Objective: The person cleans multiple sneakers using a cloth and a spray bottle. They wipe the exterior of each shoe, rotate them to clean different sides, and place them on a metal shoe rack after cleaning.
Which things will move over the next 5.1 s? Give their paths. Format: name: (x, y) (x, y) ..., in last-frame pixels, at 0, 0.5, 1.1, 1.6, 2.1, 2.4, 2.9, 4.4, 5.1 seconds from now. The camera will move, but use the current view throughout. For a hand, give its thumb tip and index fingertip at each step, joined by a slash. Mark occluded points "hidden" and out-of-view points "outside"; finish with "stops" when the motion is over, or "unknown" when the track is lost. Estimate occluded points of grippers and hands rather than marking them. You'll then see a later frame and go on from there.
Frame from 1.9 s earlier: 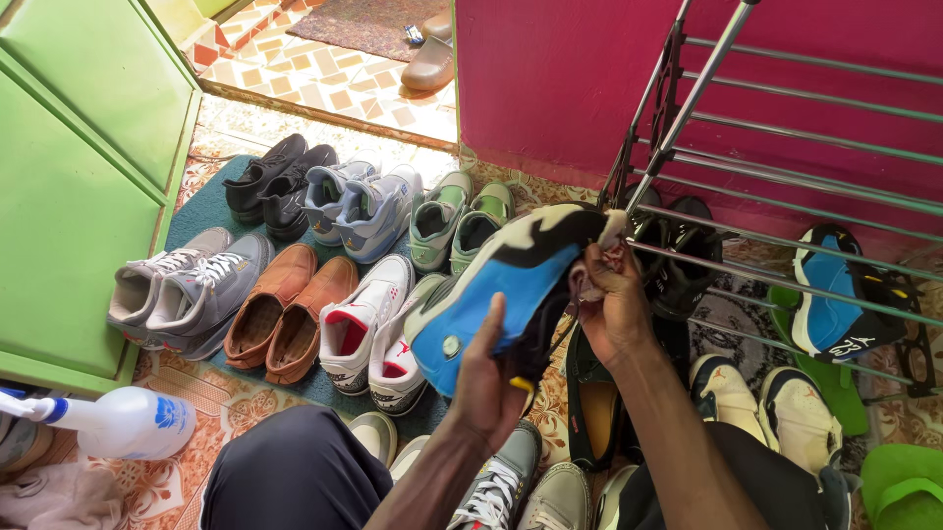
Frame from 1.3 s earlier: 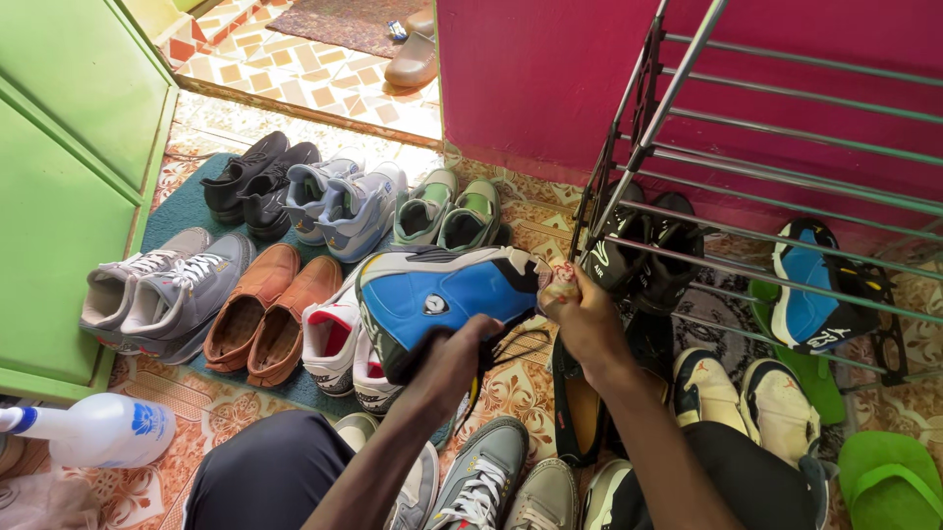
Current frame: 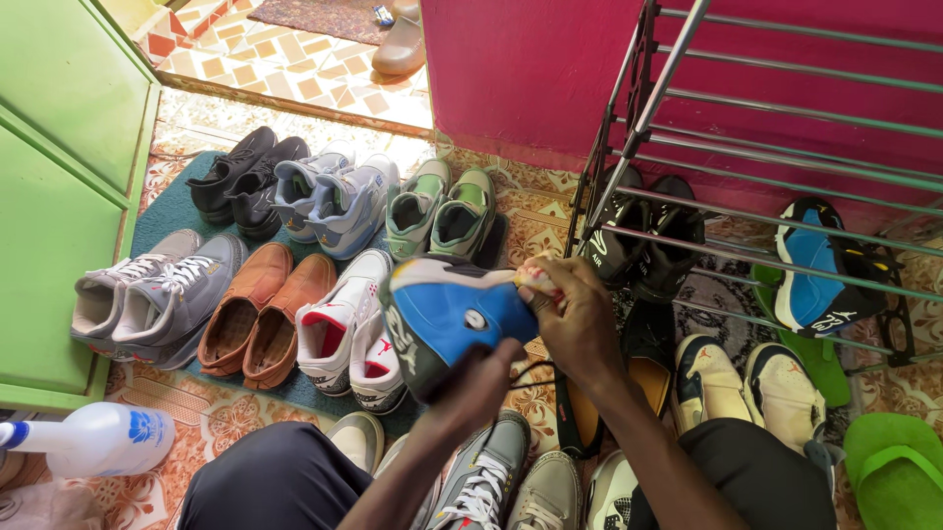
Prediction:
blue and black sneaker: (454, 319) (447, 304) (422, 285) (479, 221) (435, 216) (480, 266) (410, 245) (497, 288) (573, 308)
patterned cleaning cloth: (538, 280) (569, 281) (535, 340) (578, 327) (573, 272) (553, 283) (494, 332) (482, 310) (630, 198)
left hand: (517, 344)/(525, 356) (457, 316)/(465, 318) (391, 237)/(406, 278) (363, 236)/(403, 227) (403, 245)/(475, 246) (433, 270)/(488, 279) (392, 255)/(424, 256) (491, 343)/(437, 298) (518, 391)/(492, 278)
right hand: (523, 290)/(534, 261) (557, 298)/(568, 274) (502, 366)/(503, 307) (550, 300)/(536, 295) (608, 285)/(591, 253) (538, 273)/(522, 250) (481, 359)/(485, 309) (477, 326)/(465, 283) (634, 185)/(607, 184)

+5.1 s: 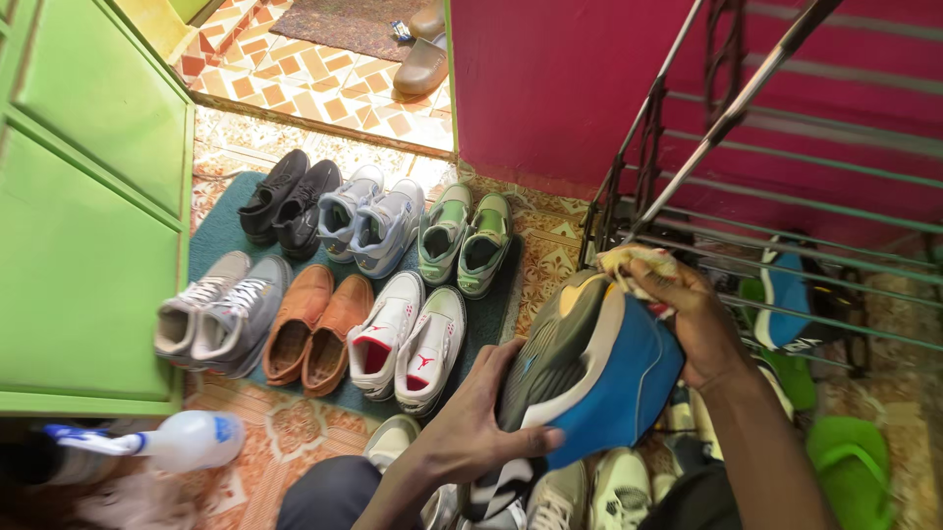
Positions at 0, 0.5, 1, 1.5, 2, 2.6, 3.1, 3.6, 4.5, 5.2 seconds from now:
blue and black sneaker: (589, 375) (607, 354) hidden hidden hidden hidden hidden hidden hidden hidden
patterned cleaning cloth: (638, 272) (697, 244) outside hidden hidden hidden hidden hidden hidden hidden
left hand: (547, 449)/(521, 337) (678, 464)/(558, 235) unknown
right hand: (641, 266)/(618, 255) (691, 304)/(710, 177) unknown

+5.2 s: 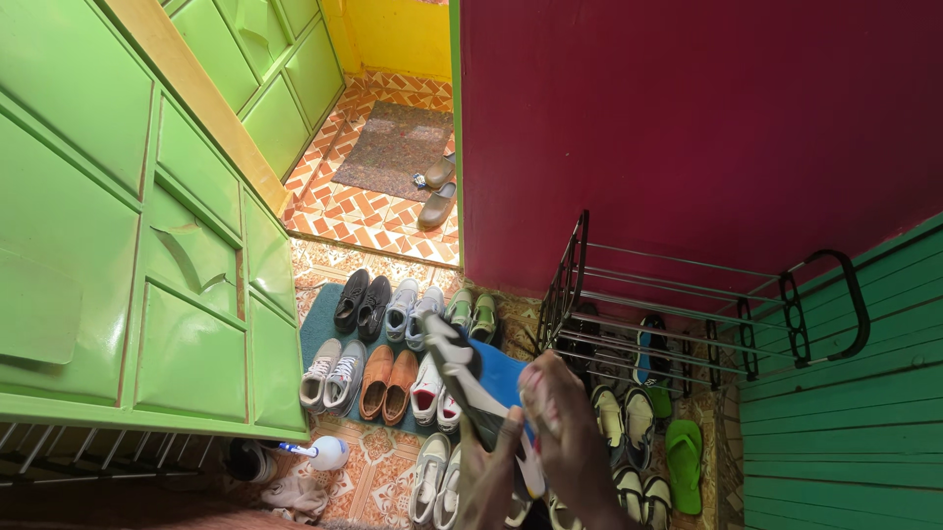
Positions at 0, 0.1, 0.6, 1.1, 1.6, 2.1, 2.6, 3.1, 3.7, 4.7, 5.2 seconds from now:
blue and black sneaker: (483, 390) (507, 412) (514, 406) (516, 411) (523, 410) (521, 383) (533, 403) (528, 381) (524, 388) (488, 379) (503, 410)
patterned cleaning cloth: (538, 397) (562, 378) (570, 426) (575, 423) (585, 386) (536, 420) (561, 411) (527, 439) (540, 447) (550, 384) (553, 378)
left hand: (515, 411)/(490, 396) (521, 415)/(499, 400) (515, 416)/(506, 406) (517, 416)/(520, 416) (523, 417)/(513, 400) (512, 425)/(488, 405) (523, 422)/(512, 392) (514, 418)/(516, 400) (507, 416)/(517, 397) (463, 390)/(501, 387) (457, 411)/(495, 406)
right hand: (532, 402)/(544, 356) (558, 380)/(584, 345) (556, 407)/(563, 402) (559, 408)/(573, 400) (597, 387)/(614, 322) (537, 430)/(526, 408) (563, 417)/(555, 371) (538, 436)/(519, 409) (552, 431)/(534, 408) (552, 418)/(570, 371) (565, 411)/(566, 362)

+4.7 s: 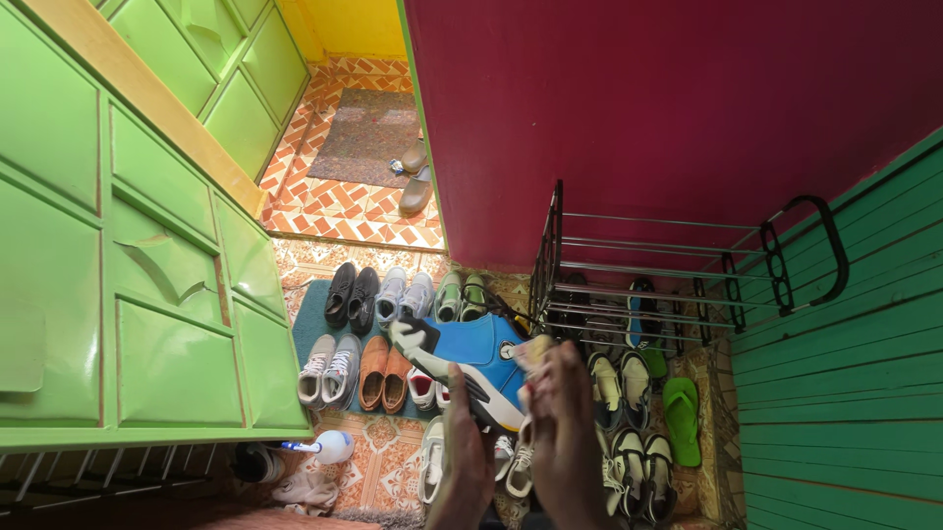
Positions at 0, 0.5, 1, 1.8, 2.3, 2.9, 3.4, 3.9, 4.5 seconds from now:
blue and black sneaker: (474, 361) (492, 391) (468, 421) (456, 430) (483, 438) (465, 370) (492, 435) (544, 422) (562, 463)
patterned cleaning cloth: (535, 361) (537, 354) (503, 347) (478, 385) (502, 364) (464, 431) (521, 347) (593, 301) (554, 340)
left hand: (449, 374)/(488, 367) (445, 396)/(483, 387) (468, 434)/(512, 415) (452, 415)/(508, 405) (465, 425)/(517, 417) (438, 391)/(490, 384) (468, 407)/(519, 396) (494, 452)/(525, 442) (537, 477)/(521, 431)
right hand: (539, 394)/(554, 346) (551, 386)/(549, 337) (510, 365)/(506, 316) (490, 420)/(478, 381) (516, 374)/(493, 338) (476, 438)/(497, 374) (524, 356)/(542, 301) (591, 310)/(576, 291) (544, 349)/(577, 306)

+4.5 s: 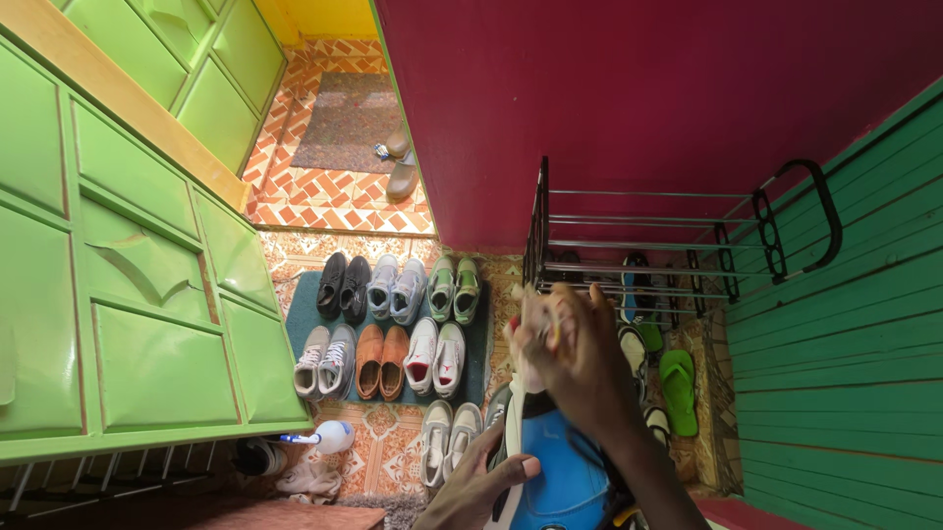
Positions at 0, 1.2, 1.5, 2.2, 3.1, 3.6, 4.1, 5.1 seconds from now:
blue and black sneaker: (557, 449) (523, 369) (529, 353) (578, 377) (609, 285) (613, 295) stops
patterned cleaning cloth: (542, 327) (580, 448) (591, 448) (598, 470) (616, 316) (614, 328) (584, 346) (513, 352)
green and white sneaker: (466, 290) (466, 290) (466, 290) (466, 290) (466, 290) (466, 290) (466, 290) (462, 324)
left hand: (531, 465)/(516, 418) (480, 361)/(507, 360) (490, 349)/(518, 352) (552, 376)/(567, 386) (584, 351)/(582, 331) (556, 347)/(558, 342) (502, 348)/(505, 344) (466, 330)/(463, 317)
right hand: (532, 337)/(564, 291) (603, 415)/(577, 400) (610, 456)/(588, 395) (600, 464)/(597, 446) (624, 297)/(625, 304) (610, 314)/(609, 326) (568, 336)/(575, 336) (509, 354)/(507, 337)

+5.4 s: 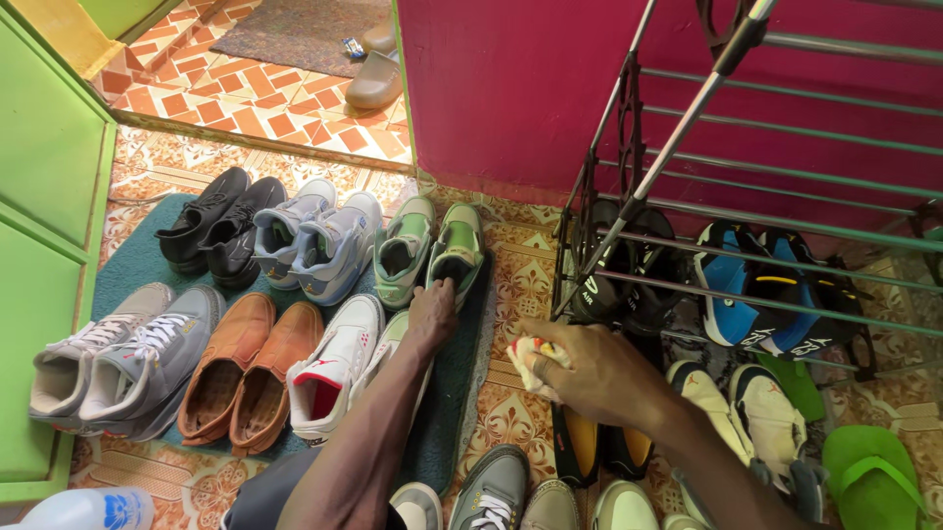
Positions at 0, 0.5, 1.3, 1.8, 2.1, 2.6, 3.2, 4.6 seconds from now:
patterned cleaning cloth: (538, 362) (556, 354) (553, 370) (559, 383) (563, 351) (552, 376) (563, 281) (498, 284)
green and white sneaker: (455, 255) (492, 286) (500, 334) (459, 313) (436, 316) (440, 316) (495, 337) (496, 395)
left hand: (445, 309)/(448, 292) (497, 340)/(506, 320) (484, 348)/(465, 339) (414, 303)/(460, 308) (420, 333)/(446, 317) (405, 324)/(441, 314) (489, 363)/(466, 328) (503, 402)/(469, 305)
right hand: (531, 361)/(523, 328) (529, 315)/(541, 327) (527, 330)/(529, 351) (520, 333)/(534, 361) (556, 325)/(533, 301) (539, 316)/(527, 354) (586, 262)/(558, 234) (503, 298)/(503, 274)

